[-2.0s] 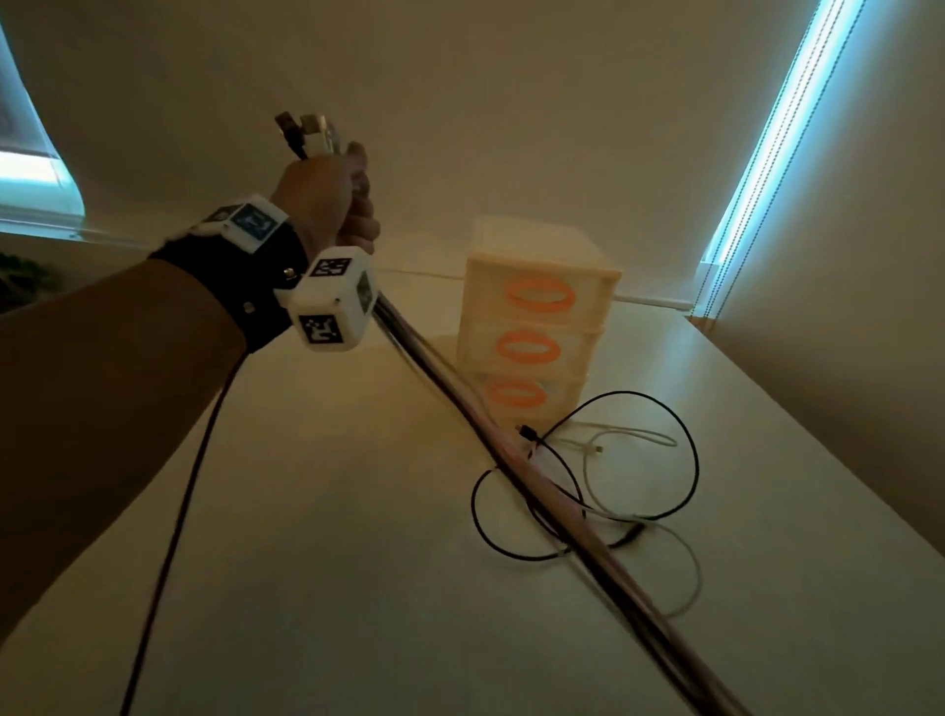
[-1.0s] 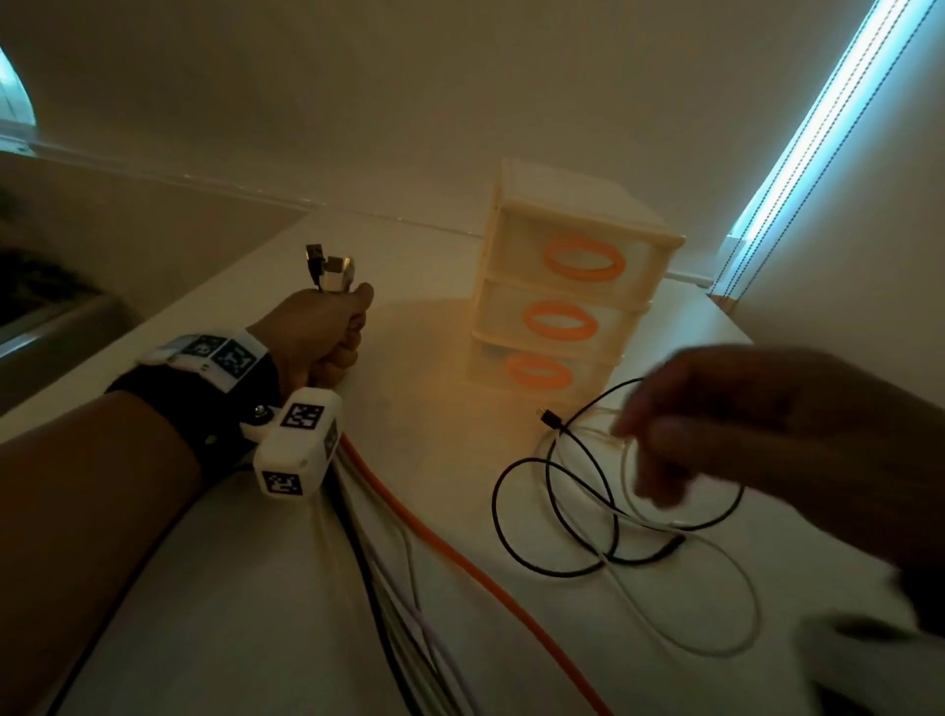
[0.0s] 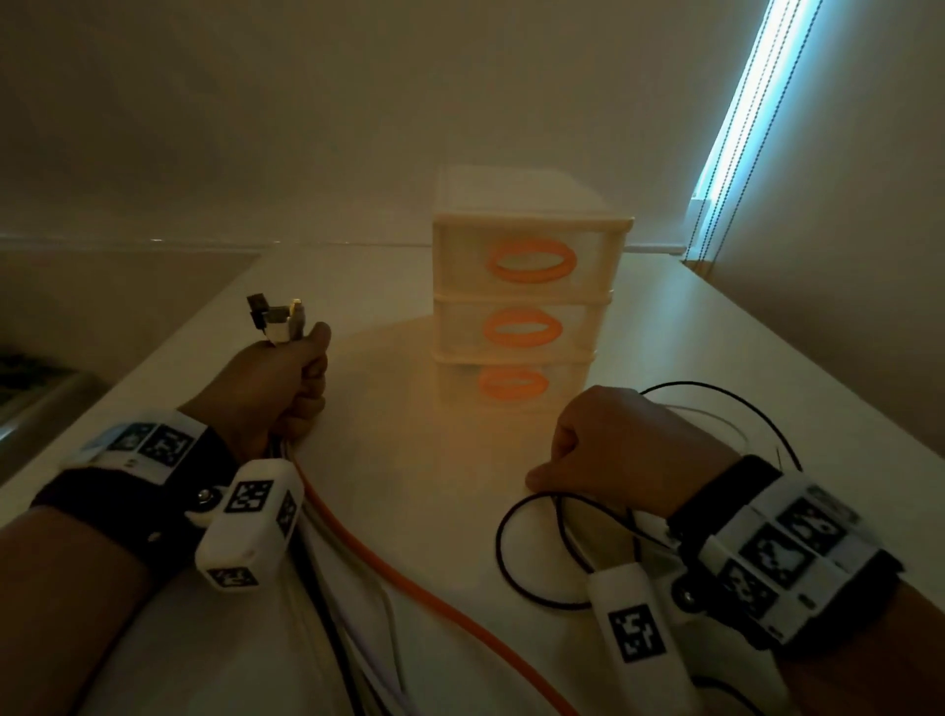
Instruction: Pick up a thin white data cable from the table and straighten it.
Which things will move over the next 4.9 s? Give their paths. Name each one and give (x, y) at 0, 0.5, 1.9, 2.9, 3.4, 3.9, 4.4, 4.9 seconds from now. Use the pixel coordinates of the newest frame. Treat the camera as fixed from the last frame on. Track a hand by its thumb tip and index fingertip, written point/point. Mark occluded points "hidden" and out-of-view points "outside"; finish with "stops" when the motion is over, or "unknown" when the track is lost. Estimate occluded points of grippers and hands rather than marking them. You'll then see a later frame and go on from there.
bundle of multicolored data cables: (332, 568) (338, 577) (353, 506) (311, 446) (338, 446) (327, 471) (380, 490) (360, 495)
thin white data cable: (642, 534) (633, 438) (444, 382) (579, 439) (358, 375) (389, 387) (406, 409) (401, 430)
thin black data cable: (576, 531) (614, 428) (693, 451) stops
left hand: (328, 322)/(306, 367) (327, 322)/(305, 368) (304, 254)/(319, 292) (315, 267)/(330, 311) (309, 269)/(333, 314) (283, 260)/(283, 295) (399, 319)/(396, 369) (330, 278)/(327, 317)
right hand: (524, 479)/(562, 468) (626, 316)/(623, 335) (478, 417)/(471, 441) (373, 383)/(373, 383) (377, 399)/(363, 420) (477, 405)/(475, 444) (452, 363)/(438, 375) (429, 439)/(419, 466)

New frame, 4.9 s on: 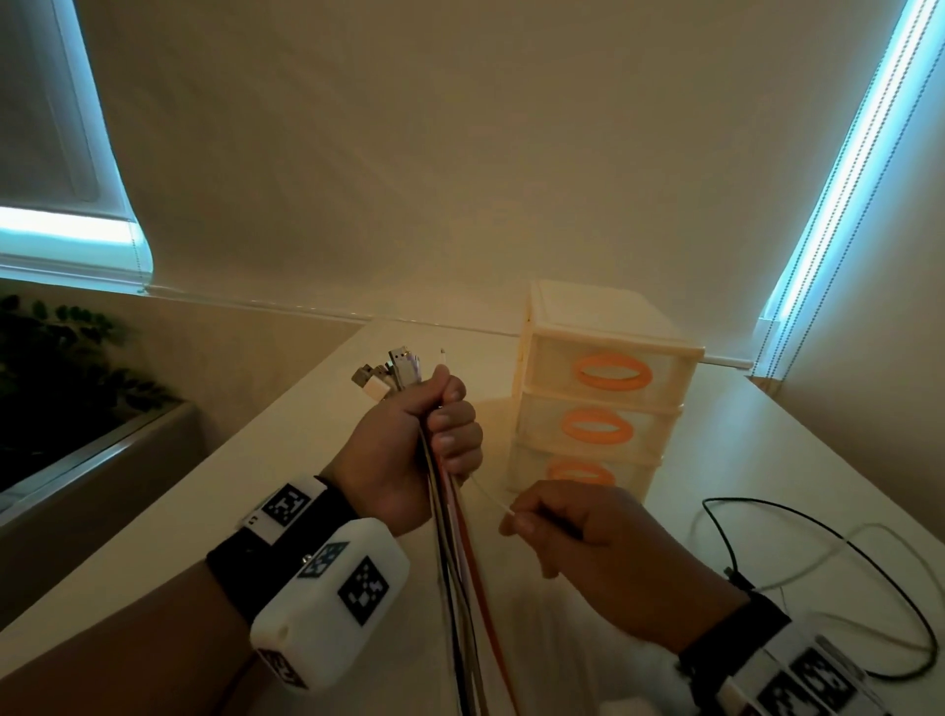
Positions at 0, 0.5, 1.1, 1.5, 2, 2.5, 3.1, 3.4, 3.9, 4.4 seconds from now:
bundle of multicolored data cables: (453, 554) (435, 539) (468, 565) (446, 568) (443, 565) (475, 595) (453, 578) (450, 576) (475, 592) (454, 582)
thin white data cable: (495, 502) (498, 491) (476, 482) (485, 490) (486, 471) (517, 480) (479, 481) (478, 482) (493, 456) (476, 488)
left hand: (452, 369)/(450, 400) (442, 361)/(437, 388) (460, 379)/(469, 410) (439, 372)/(440, 395) (432, 361)/(430, 383) (519, 418)/(511, 461) (445, 370)/(444, 395) (445, 364)/(442, 388) (482, 383)/(485, 426) (447, 372)/(444, 397)
right hand: (516, 514)/(506, 537) (562, 505)/(564, 539) (512, 515)/(481, 505) (529, 507)/(510, 535) (569, 496)/(578, 533) (575, 435)/(555, 433) (538, 513)/(533, 542) (562, 529)/(560, 560) (513, 500)/(487, 489) (526, 531)/(515, 560)

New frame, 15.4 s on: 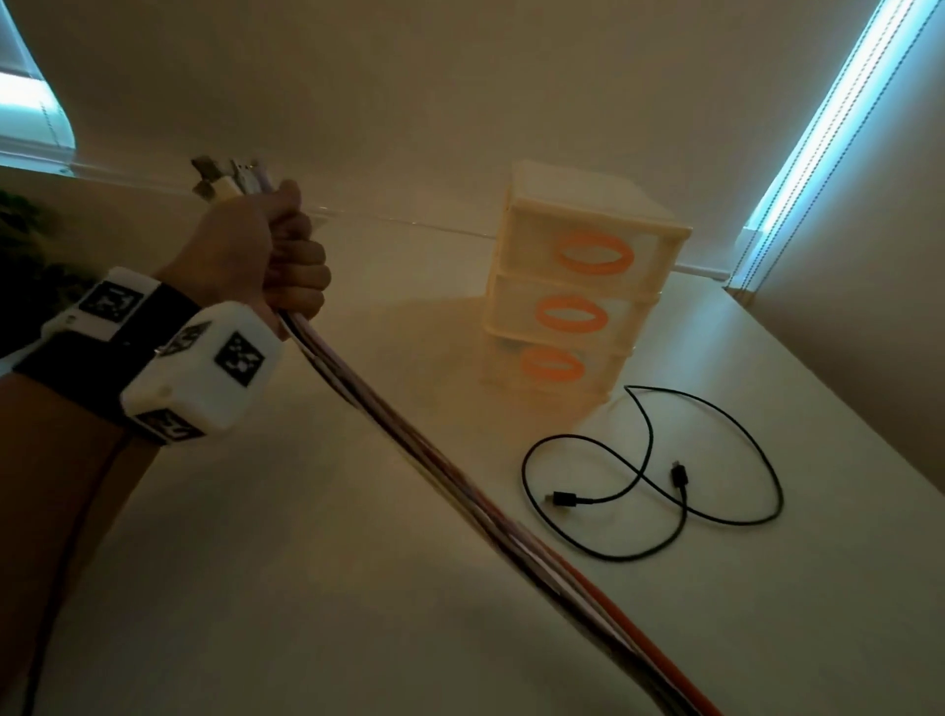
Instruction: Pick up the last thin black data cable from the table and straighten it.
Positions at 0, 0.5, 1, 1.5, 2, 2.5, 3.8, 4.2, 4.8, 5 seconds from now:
bundle of multicolored data cables: hidden hidden hidden (380, 467) (419, 458) (411, 427) (421, 433) (418, 436) (434, 437) (432, 441)
thin black data cable: (645, 472) (645, 472) (645, 472) (551, 434) (611, 418) (486, 387) (482, 381) (477, 370) (472, 347) (466, 345)

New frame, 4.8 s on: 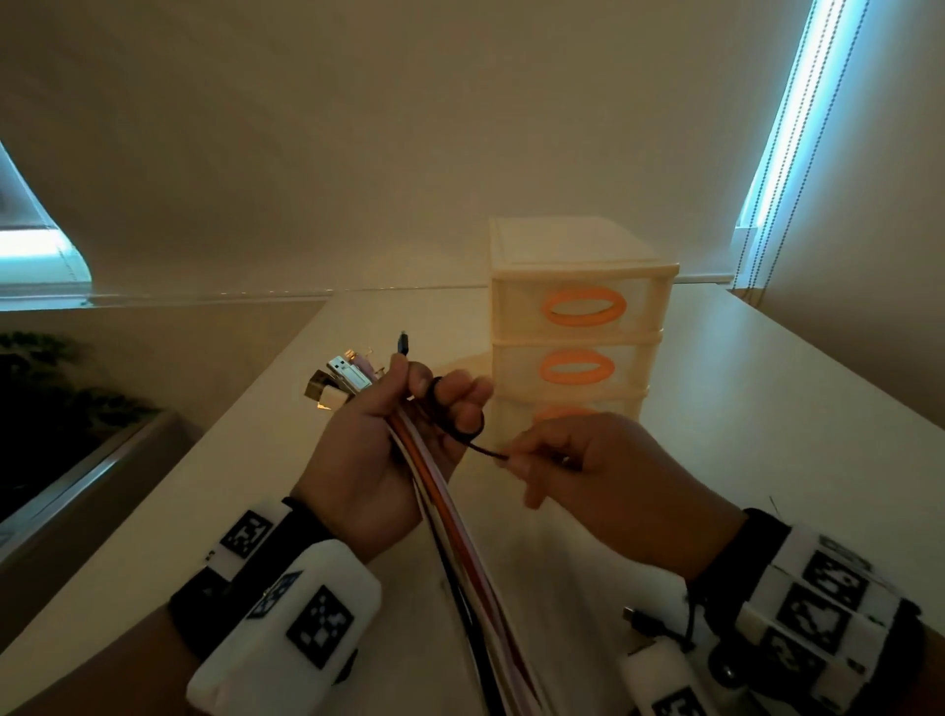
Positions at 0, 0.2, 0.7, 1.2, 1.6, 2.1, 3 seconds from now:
thin black data cable: (472, 440) (468, 438) (486, 458) (465, 434) (465, 433) (498, 466) (454, 428)
left hand: (409, 351)/(424, 391) (407, 356)/(416, 393) (448, 367)/(436, 412) (422, 358)/(437, 399) (405, 357)/(417, 394) (464, 384)/(455, 432) (394, 356)/(402, 394)
right hand: (510, 458)/(500, 477) (503, 468)/(495, 484) (570, 448)/(589, 480) (506, 472)/(468, 443) (519, 493)/(494, 510) (556, 423)/(580, 457) (514, 501)/(506, 514)

